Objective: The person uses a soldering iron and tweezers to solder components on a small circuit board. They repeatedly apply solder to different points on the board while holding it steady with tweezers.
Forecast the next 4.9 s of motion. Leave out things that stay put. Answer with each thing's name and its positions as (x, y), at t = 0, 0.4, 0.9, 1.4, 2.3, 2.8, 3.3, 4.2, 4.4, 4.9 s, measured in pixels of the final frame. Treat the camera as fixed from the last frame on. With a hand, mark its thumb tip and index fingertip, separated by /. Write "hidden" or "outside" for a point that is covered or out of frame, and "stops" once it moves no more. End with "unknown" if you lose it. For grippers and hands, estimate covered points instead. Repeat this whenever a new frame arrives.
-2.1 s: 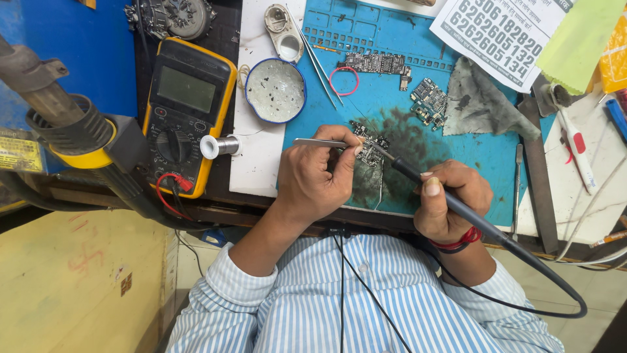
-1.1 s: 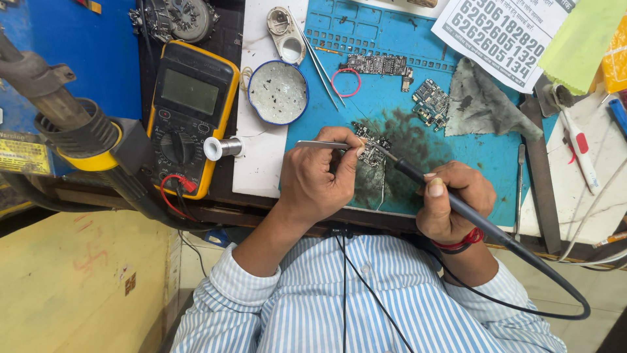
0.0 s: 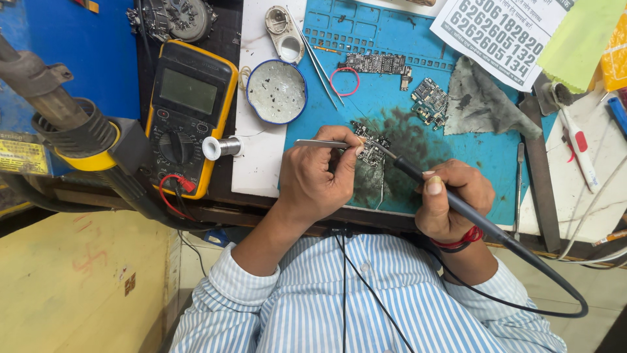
black soldering iron: (453, 200) (453, 200) (453, 200) (453, 200) (463, 185) (458, 152) (473, 172) (393, 114) (373, 115) (433, 170)
flat metal tweezers: (329, 143) (329, 144) (329, 144) (329, 144) (322, 131) (316, 107) (295, 97) (273, 94) (270, 98) (306, 123)
small black circuit board: (368, 145) (368, 145) (368, 145) (369, 145) (367, 140) (367, 123) (367, 123) (365, 112) (354, 114) (358, 113)
left hand: (359, 145)/(351, 141) (358, 146)/(351, 142) (359, 146)/(351, 142) (359, 145)/(351, 141) (354, 133)/(347, 129) (350, 110)/(344, 106) (335, 94)/(326, 86) (302, 87)/(293, 77) (299, 89)/(290, 79) (337, 120)/(330, 114)
right hand: (435, 176)/(435, 175) (435, 176)/(434, 175) (435, 176)/(435, 175) (435, 176)/(435, 176) (448, 165)/(442, 164) (440, 134)/(442, 127) (446, 146)/(451, 154) (357, 129)/(383, 87) (348, 133)/(364, 87) (412, 154)/(419, 139)

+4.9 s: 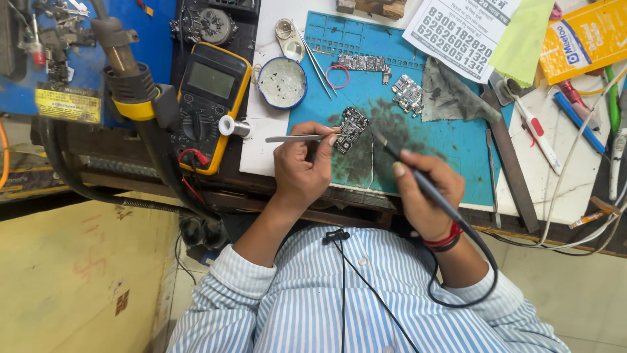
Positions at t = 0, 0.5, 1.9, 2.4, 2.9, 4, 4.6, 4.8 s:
black soldering iron: (419, 178) (406, 194) (405, 203) (403, 203) (404, 203) (401, 204) (406, 200) (432, 188)
flat metal tweezers: (305, 137) (311, 143) (318, 150) (315, 150) (316, 150) (314, 150) (313, 146) (314, 143)
left hand: (332, 135)/(326, 130) (338, 144)/(329, 142) (342, 150)/(334, 148) (341, 150)/(333, 148) (340, 150)/(332, 148) (340, 149)/(332, 148) (339, 147)/(332, 145) (339, 144)/(330, 142)
right hand: (400, 165)/(405, 152) (381, 177)/(388, 174) (381, 187)/(388, 183) (380, 188)/(388, 184) (379, 189)/(386, 184) (378, 188)/(385, 183) (388, 185)/(392, 181) (414, 168)/(420, 165)

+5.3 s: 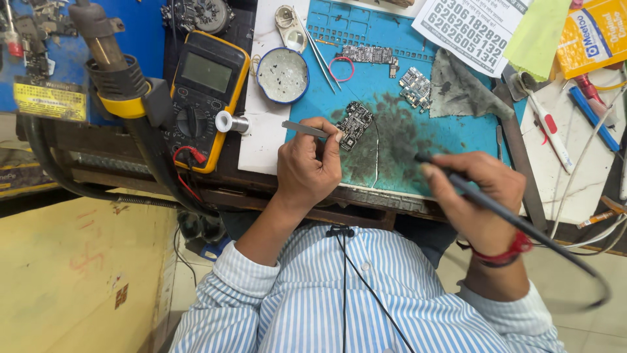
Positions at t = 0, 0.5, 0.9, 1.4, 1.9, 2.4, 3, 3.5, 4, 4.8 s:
black soldering iron: (468, 189) (484, 185) (446, 178) (414, 195) (408, 200) (408, 201) (406, 202) (405, 200) stops
flat metal tweezers: (313, 131) (312, 133) (313, 136) (316, 144) stops
left hand: (339, 132)/(330, 130) (338, 134)/(329, 132) (339, 136)/(330, 134) (342, 143)/(333, 141) (343, 145)/(335, 143) stops
right hand: (427, 168)/(434, 159) (447, 155)/(453, 159) (407, 166)/(414, 157) (382, 178)/(389, 174) (381, 185)/(387, 178) stops

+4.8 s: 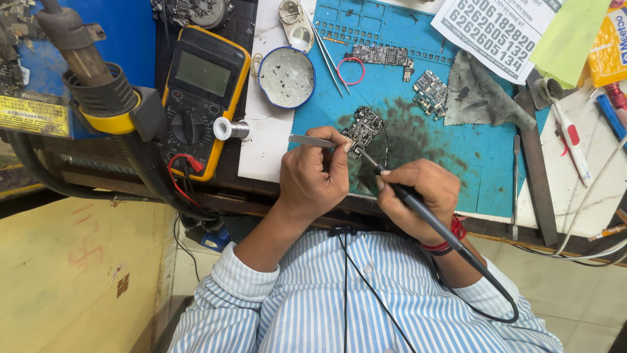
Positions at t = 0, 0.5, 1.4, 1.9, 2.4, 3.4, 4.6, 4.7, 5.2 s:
black soldering iron: (407, 197) (406, 198) (396, 178) (367, 150) (412, 168) (413, 167) (433, 192) (431, 192) (426, 194)
flat metal tweezers: (320, 142) (320, 143) (314, 131) (292, 123) (264, 107) (259, 101) (322, 140) stops
small black circuit board: (362, 130) (362, 130) (361, 125) (351, 121) (352, 127) stops
left hand: (347, 143)/(338, 141) (347, 142)/(338, 140) (342, 129)/(331, 126) (331, 121)/(324, 112) (287, 93)/(280, 76) (287, 88)/(281, 73) (353, 136)/(352, 130) (353, 137)/(352, 131) (355, 141)/(354, 132)
right hand: (382, 184)/(387, 175) (382, 182)/(388, 174) (368, 159)/(381, 137) (353, 148)/(365, 112) (386, 142)/(387, 123) (385, 144)/(385, 125) (404, 168)/(415, 161) (401, 169)/(411, 163) (395, 169)/(404, 164)

